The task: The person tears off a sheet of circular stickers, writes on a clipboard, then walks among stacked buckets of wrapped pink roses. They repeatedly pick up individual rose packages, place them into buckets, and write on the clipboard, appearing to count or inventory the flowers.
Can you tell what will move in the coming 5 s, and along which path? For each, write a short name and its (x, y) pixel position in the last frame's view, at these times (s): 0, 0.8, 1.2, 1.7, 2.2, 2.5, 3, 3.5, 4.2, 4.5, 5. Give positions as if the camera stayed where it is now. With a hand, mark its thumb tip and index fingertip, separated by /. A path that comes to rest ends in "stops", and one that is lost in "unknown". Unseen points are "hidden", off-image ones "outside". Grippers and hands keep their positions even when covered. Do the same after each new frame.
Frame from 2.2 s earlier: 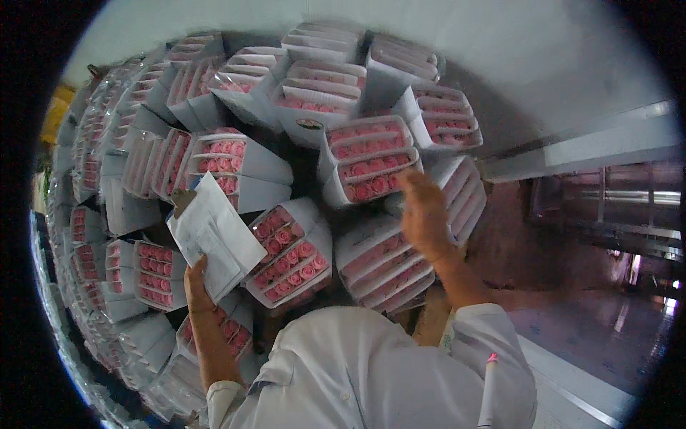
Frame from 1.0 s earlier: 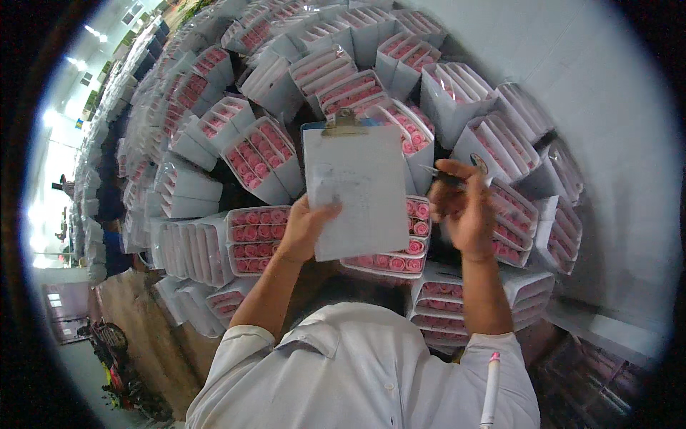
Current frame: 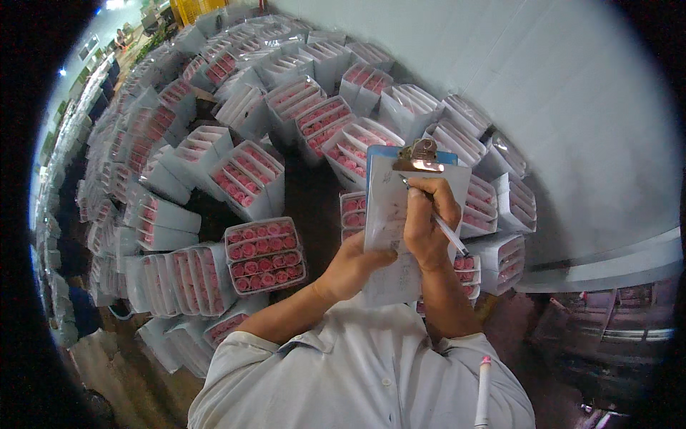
blue clipboard with white papers: (407, 223) (440, 232) (440, 236) (418, 229) (409, 220) (405, 213) (409, 211) (406, 213) (394, 210) (399, 212) (404, 215)
ballpoint pen: (437, 218) (482, 231) (486, 233) (466, 257) (454, 256) (452, 248) (452, 247) (450, 248) (446, 246) (450, 253) (453, 256)
small printed paper slip: (390, 252) (426, 259) (426, 260) (412, 255) (402, 248) (399, 242) (403, 240) (401, 242) (387, 241) (393, 244) (399, 245)
left hand: (390, 257)/(398, 240) (423, 266)/(427, 248) (424, 268)/(427, 250) (408, 250)/(408, 234) (395, 237)/(397, 227) (390, 232)/(394, 220) (394, 227)/(396, 215) (396, 235)/(395, 222) (381, 236)/(382, 223) (389, 236)/(391, 222) (393, 238)/(399, 225)
right hand: (417, 191)/(413, 185) (467, 206)/(460, 201) (471, 212)/(467, 206) (450, 239)/(447, 231) (434, 235)/(428, 231) (432, 229)/(427, 225) (438, 232)/(436, 224) (433, 230)/(432, 221) (427, 226)/(425, 220) (430, 233)/(427, 228) (432, 235)/(429, 231)

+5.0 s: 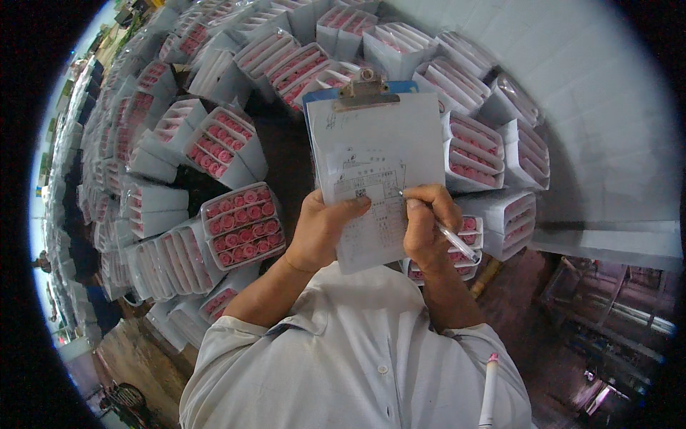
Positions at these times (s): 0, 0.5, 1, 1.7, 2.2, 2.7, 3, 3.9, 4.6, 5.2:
blue clipboard with white papers: (377, 174) (384, 174) (384, 172) (369, 173) (363, 168) (370, 170) (374, 169) (374, 166) (369, 164) (363, 164)
ballpoint pen: (439, 226) (448, 228) (452, 225) (413, 229) (429, 221) (430, 225) (431, 226) (434, 221) (409, 203) (458, 205)
small printed paper slip: (372, 211) (378, 211) (378, 208) (360, 210) (361, 207) (366, 204) (369, 203) (371, 200) (369, 195) (366, 195)
left hand: (363, 205)/(372, 186) (368, 206)/(376, 188) (369, 203)/(375, 184) (354, 208)/(359, 187) (353, 206)/(356, 186) (360, 204)/(365, 182) (364, 203)/(369, 181) (365, 200)/(370, 178) (364, 192)/(364, 174) (359, 191)/(362, 175)
right hand: (412, 200)/(408, 194) (423, 202)/(419, 196) (431, 205)/(425, 198) (393, 203)/(393, 191) (403, 195)/(400, 187) (407, 200)/(402, 194) (407, 199)/(403, 192) (412, 194)/(406, 191) (392, 204)/(403, 197) (463, 185)/(428, 195)

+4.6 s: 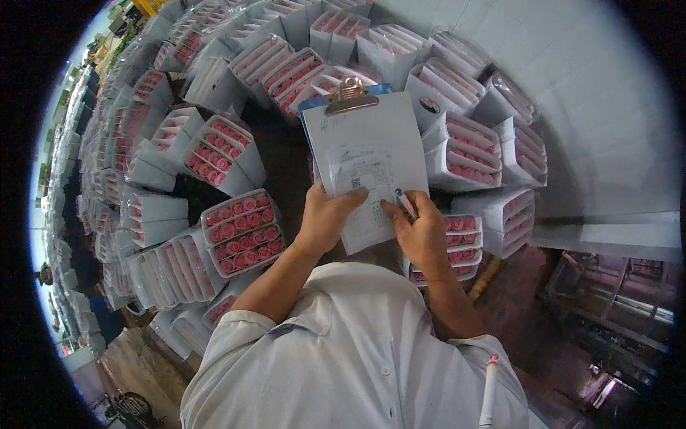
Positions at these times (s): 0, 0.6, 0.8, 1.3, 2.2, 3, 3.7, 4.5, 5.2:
blue clipboard with white papers: (366, 167) (360, 168) (359, 166) (363, 168) (359, 175) (309, 189) (319, 195) (330, 206) (329, 256)
ballpoint pen: (407, 205) (456, 205) (457, 203) (404, 185) (438, 171) (513, 243) (546, 282) (500, 264) (512, 326)
small printed paper slip: (367, 198) (364, 198) (361, 197) (364, 199) (380, 194) (496, 260) (543, 264) (492, 257) (510, 312)
left hand: (362, 195)/(362, 177) (357, 194)/(359, 179) (356, 193)/(357, 176) (359, 194)/(359, 177) (355, 196)/(355, 185) (296, 209)/(294, 193) (304, 220)/(292, 198) (314, 226)/(299, 204) (316, 281)/(315, 272)
right hand: (390, 206)/(401, 199) (460, 185)/(426, 196) (433, 184)/(417, 196) (391, 184)/(390, 163) (410, 164)/(411, 172) (492, 265)/(495, 259) (541, 270)/(536, 269) (497, 264)/(499, 248) (503, 315)/(508, 308)

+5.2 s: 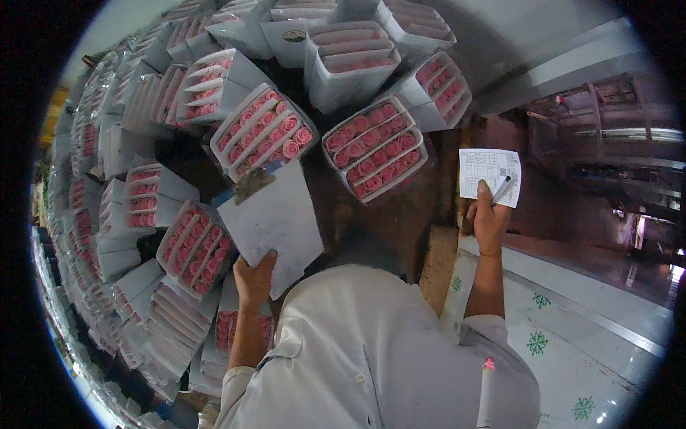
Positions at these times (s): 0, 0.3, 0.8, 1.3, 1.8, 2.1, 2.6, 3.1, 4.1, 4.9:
blue clipboard with white papers: (270, 222) (291, 238) (313, 247) (323, 237) (343, 223) (337, 234) (334, 232) (346, 224) (357, 220) (358, 216)
ballpoint pen: (501, 191) (507, 157) (514, 136) (515, 136) (404, 146) (388, 144) (390, 136) (381, 140) (378, 130) (372, 117)
small printed paper slip: (490, 177) (497, 147) (507, 125) (506, 122) (388, 144) (375, 147) (375, 139) (371, 134) (371, 121) (368, 139)
left hand: (270, 253)/(267, 245) (286, 262)/(283, 256) (316, 259)/(308, 252) (325, 253)/(314, 247) (341, 242)/(335, 237) (337, 253)/(330, 245) (335, 249)/(330, 241) (347, 241)/(342, 233) (355, 237)/(354, 227) (359, 233)/(354, 225)
right hand: (482, 183)/(486, 174) (492, 154)/(497, 142) (502, 129)/(498, 127) (498, 129)/(494, 125) (397, 153)/(396, 144) (384, 156)/(381, 145) (380, 148)/(384, 144) (373, 154)/(381, 147) (369, 143)/(384, 144) (368, 134)/(387, 132)

